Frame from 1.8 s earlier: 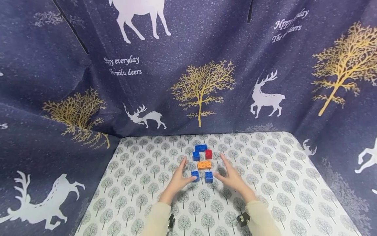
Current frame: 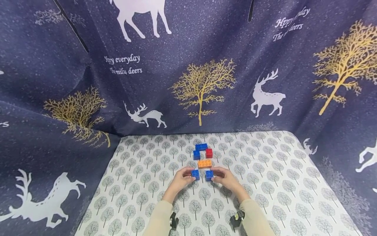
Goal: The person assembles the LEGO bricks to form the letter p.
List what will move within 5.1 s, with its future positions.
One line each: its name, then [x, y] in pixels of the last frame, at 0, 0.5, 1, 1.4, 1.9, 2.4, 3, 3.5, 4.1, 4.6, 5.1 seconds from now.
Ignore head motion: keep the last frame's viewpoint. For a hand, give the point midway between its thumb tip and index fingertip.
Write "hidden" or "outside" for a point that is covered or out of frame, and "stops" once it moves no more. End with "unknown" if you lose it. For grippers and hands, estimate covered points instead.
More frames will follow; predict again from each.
small blue square brick: [195, 175] [194, 174] [193, 174] [191, 173] [193, 171] [197, 170] [201, 171] stops
small blue square brick: [209, 175] [208, 175] [205, 176] [204, 177] [204, 176] [204, 177] stops
left hand: [194, 174] [193, 174] [191, 173] [190, 172] [191, 171] [195, 170] [199, 172] stops

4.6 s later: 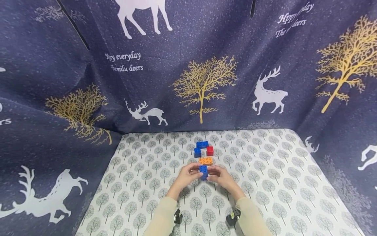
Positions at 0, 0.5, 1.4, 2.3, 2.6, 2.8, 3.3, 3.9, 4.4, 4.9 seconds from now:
right hand: [206, 175] [206, 175] [206, 175] [211, 167] [211, 161] [209, 160] [207, 160] [208, 162] [208, 162] [210, 160]

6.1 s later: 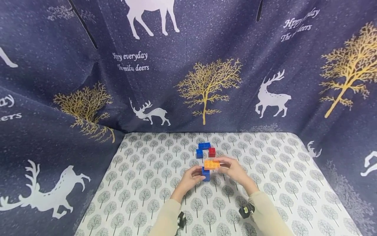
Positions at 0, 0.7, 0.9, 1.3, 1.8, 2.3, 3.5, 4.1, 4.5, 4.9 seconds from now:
right hand: [214, 166] [212, 169] [211, 169] [209, 168] stops

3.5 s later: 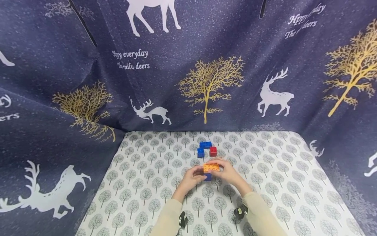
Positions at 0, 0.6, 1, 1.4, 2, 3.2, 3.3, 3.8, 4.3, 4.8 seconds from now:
right hand: [207, 169] [208, 169] [208, 168] [209, 169] [210, 167] [202, 147] [201, 147] [200, 149] [199, 151] [199, 154]

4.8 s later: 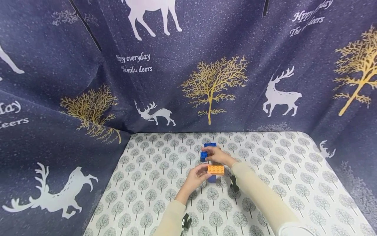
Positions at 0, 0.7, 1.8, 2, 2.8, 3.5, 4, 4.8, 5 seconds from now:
small blue square brick: [204, 157] [204, 157] [206, 153] [207, 151] [212, 152] [214, 162] [213, 166] stops
right hand: [203, 155] [204, 156] [206, 153] [207, 151] [212, 151] [213, 162] [212, 165] stops

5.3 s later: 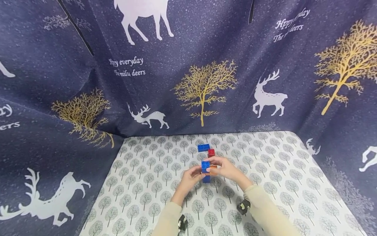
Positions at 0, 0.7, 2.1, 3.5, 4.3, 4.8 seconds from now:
small red square brick: [211, 153] [211, 153] [211, 153] [215, 150] [217, 153] [218, 162]
right hand: [206, 165] [205, 166] [214, 150] [216, 149] [219, 152] [220, 161]

